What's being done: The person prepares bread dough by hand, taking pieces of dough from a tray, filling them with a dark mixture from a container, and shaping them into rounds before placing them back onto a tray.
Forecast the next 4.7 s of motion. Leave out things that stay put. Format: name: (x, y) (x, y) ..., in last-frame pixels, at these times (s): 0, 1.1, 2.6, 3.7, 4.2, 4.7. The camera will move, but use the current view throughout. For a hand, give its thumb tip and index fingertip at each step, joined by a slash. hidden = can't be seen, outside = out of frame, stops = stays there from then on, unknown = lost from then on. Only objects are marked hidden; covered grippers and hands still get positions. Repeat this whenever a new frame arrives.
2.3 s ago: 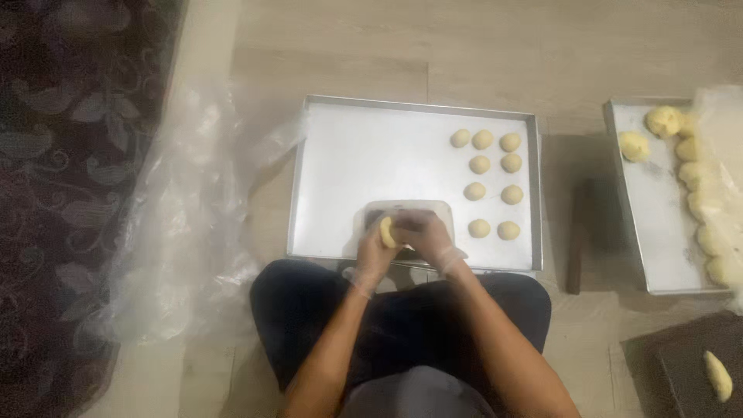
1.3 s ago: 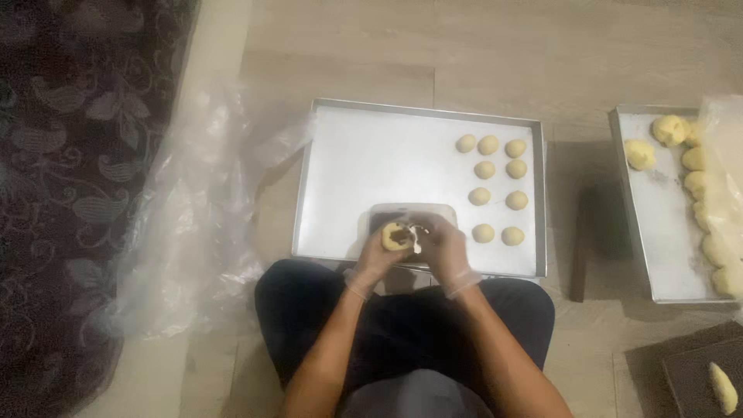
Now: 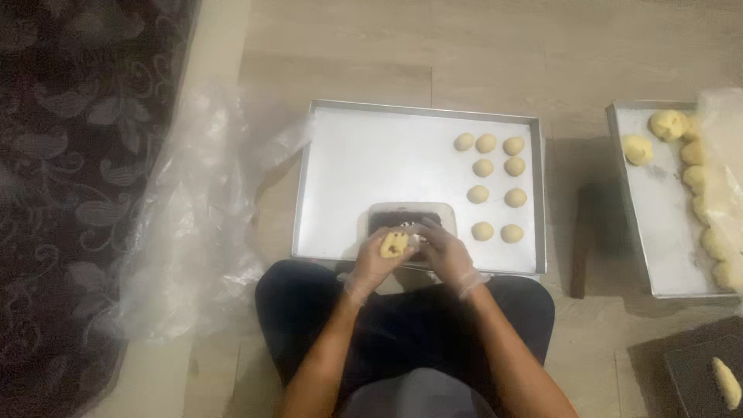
yellow dough piece: (394, 245) hidden (409, 243) (438, 229) (427, 141) (427, 141)
left hand: (414, 253)/(405, 238) (409, 232)/(416, 227) (413, 244)/(412, 228) (447, 231)/(445, 219) (444, 155)/(422, 124) (426, 160)/(418, 151)
right hand: (416, 243)/(412, 231) (412, 240)/(419, 230) (415, 253)/(418, 231) (461, 248)/(465, 234) (519, 263)/(517, 257) (656, 146)/(657, 171)

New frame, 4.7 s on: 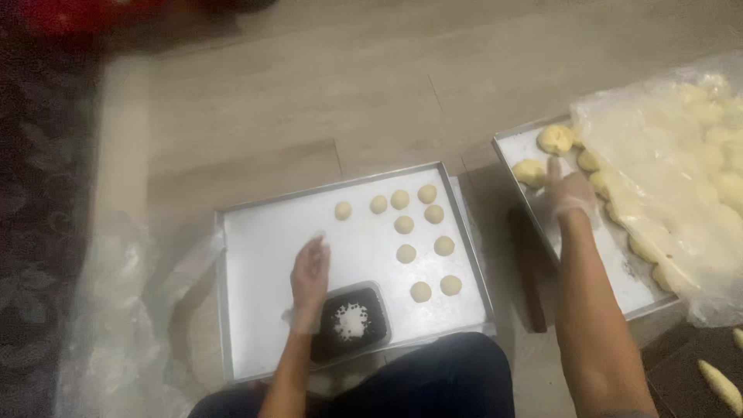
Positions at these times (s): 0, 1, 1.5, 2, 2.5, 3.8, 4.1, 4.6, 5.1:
yellow dough piece: (531, 173) (354, 332) (364, 317) (349, 370) (349, 346) (308, 332) (336, 325) (336, 327) (312, 338)
left hand: (326, 246)/(319, 235) (317, 313)/(346, 307) (298, 323)/(330, 314) (313, 339)/(341, 351) (321, 343)/(328, 337) (321, 341)/(301, 322) (349, 334)/(333, 314) (344, 336)/(333, 316) (326, 349)/(308, 328)
right hand: (545, 161)/(559, 181) (345, 329)/(350, 305) (365, 325)/(372, 303) (351, 364)/(351, 353) (347, 359)/(344, 346) (315, 342)/(321, 329) (329, 328)/(335, 315) (341, 321)/(344, 313) (342, 327)/(344, 325)

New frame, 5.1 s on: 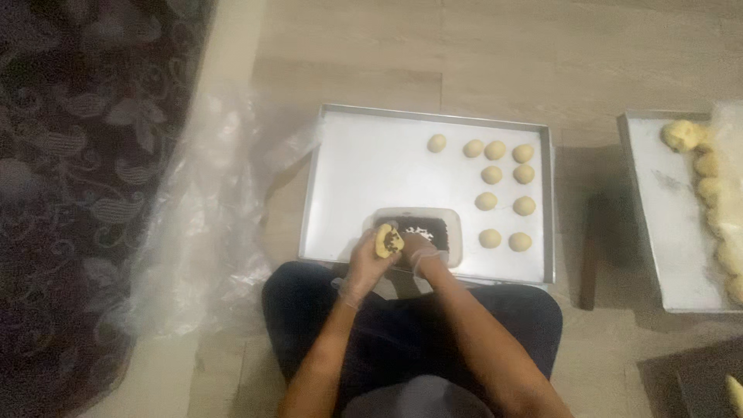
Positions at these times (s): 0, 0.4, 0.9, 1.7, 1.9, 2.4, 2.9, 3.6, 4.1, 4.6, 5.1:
yellow dough piece: (388, 242) (398, 240) (400, 242) (405, 241) (410, 249) (417, 248) (424, 251) (422, 255) (424, 252) (427, 260) (458, 196)
left hand: (404, 253)/(390, 231) (419, 256)/(402, 228) (419, 254)/(412, 231) (422, 242)/(421, 231) (429, 260)/(427, 235) (417, 246)/(421, 222) (431, 246)/(431, 233) (426, 252)/(432, 232) (436, 257)/(437, 238) (440, 256)/(444, 246) (468, 206)/(459, 188)
right hand: (400, 249)/(400, 248) (415, 238)/(415, 234) (413, 240)/(416, 236) (427, 248)/(426, 237) (423, 247)/(426, 246) (424, 260)/(425, 235) (420, 262)/(440, 226) (421, 268)/(436, 256) (434, 259)/(437, 254) (433, 264)/(435, 258) (491, 256)/(493, 240)

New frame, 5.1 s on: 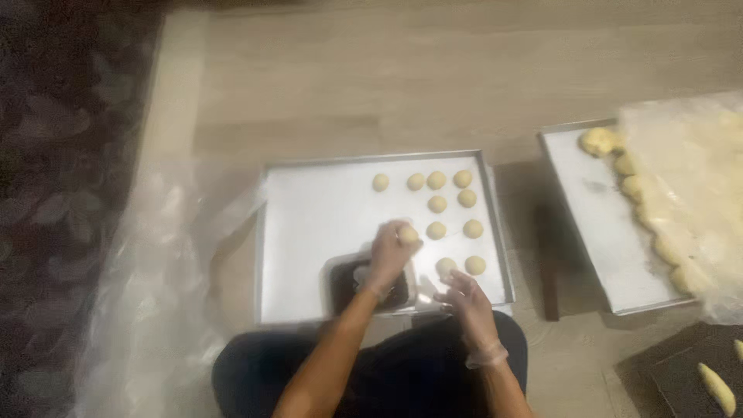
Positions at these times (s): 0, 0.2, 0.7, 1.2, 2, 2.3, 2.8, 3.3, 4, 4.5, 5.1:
yellow dough piece: (407, 235) (415, 200) (413, 206) stops
yellow dough piece: (597, 142) (597, 142) (597, 142) (604, 124) (591, 135) (427, 240) (395, 278) (382, 300) (365, 300) (348, 293) (336, 287)
left hand: (419, 243)/(408, 226) (429, 210)/(407, 195) (392, 236)/(388, 228) (357, 268)/(361, 255) (374, 272)/(383, 265) (390, 235)/(415, 229) (364, 258)/(402, 270) (359, 267)/(377, 281) (376, 308)/(364, 285) (363, 295)/(359, 275) (353, 290)/(331, 275)
right hand: (445, 291)/(447, 273) (467, 290)/(463, 281) (605, 195)/(605, 189) (604, 128)/(608, 120) (590, 149)/(587, 142) (446, 236)/(442, 226) (404, 265)/(400, 256) (388, 301)/(386, 292) (370, 316)/(370, 297) (340, 367)/(333, 318) (345, 303)/(358, 286)

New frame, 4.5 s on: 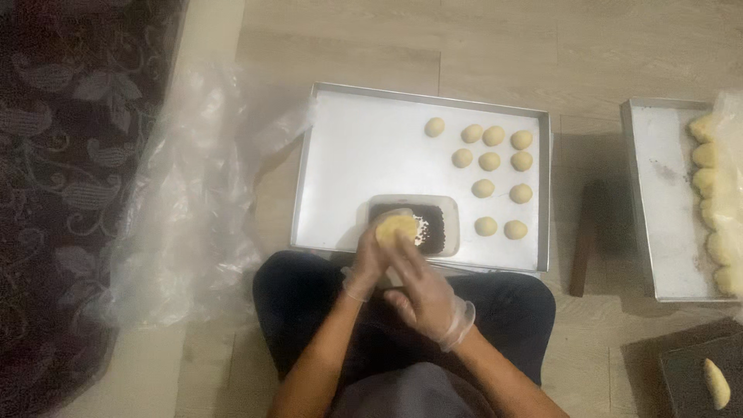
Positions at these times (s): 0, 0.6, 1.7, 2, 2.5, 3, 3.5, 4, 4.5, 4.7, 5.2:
yellow dough piece: (396, 229) (369, 223) (401, 227) (398, 227) (402, 233) (405, 236) (411, 240) (418, 245) (412, 239) (410, 236) (439, 244)
left hand: (403, 235)/(402, 214) (386, 230)/(365, 211) (419, 240)/(409, 210) (423, 238)/(412, 210) (420, 241)/(416, 222) (424, 247)/(417, 224) (421, 230)/(422, 220) (420, 226)/(423, 214) (425, 220)/(423, 220) (406, 209)/(427, 220) (447, 238)/(448, 221)
right hand: (389, 295)/(387, 249) (376, 240)/(389, 227) (412, 221)/(413, 216) (406, 227)/(401, 220) (413, 234)/(414, 226) (415, 236)/(418, 228) (432, 230)/(431, 214) (419, 234)/(429, 219) (415, 246)/(419, 233) (412, 249)/(416, 235) (439, 244)/(444, 234)

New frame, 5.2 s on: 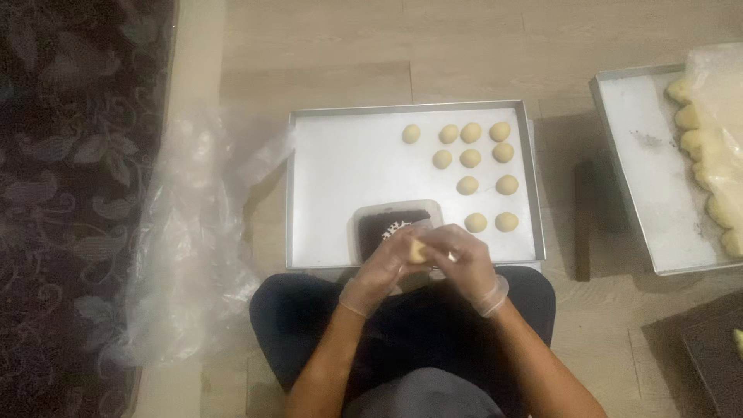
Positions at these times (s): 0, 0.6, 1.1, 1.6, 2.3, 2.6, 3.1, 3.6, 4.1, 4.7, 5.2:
yellow dough piece: (417, 251) (426, 247) (439, 188) (437, 195) stops
yellow dough piece: (734, 242) (734, 242) (734, 242) (734, 242) (734, 242) (734, 242) outside (734, 243) (435, 228) (407, 263) (411, 253)
translucent plastic cover sheet: (720, 134) (720, 134) (720, 134) (720, 134) outside outside outside stops
left hand: (421, 243)/(424, 227) (443, 265)/(434, 235) (448, 192)/(438, 178) (418, 199)/(411, 184) (418, 201)/(418, 189) (406, 206)/(406, 195) (399, 215)/(398, 202) (372, 227)/(371, 214) (417, 215)/(423, 215) (380, 227)/(396, 244) (377, 237)/(387, 229)
right hand: (418, 250)/(422, 240) (436, 251)/(439, 246) (531, 255)/(526, 251) (707, 186)/(720, 183) outside outside outside (739, 235)/outside (461, 228)/(459, 212) (405, 261)/(407, 252) (415, 257)/(410, 254)

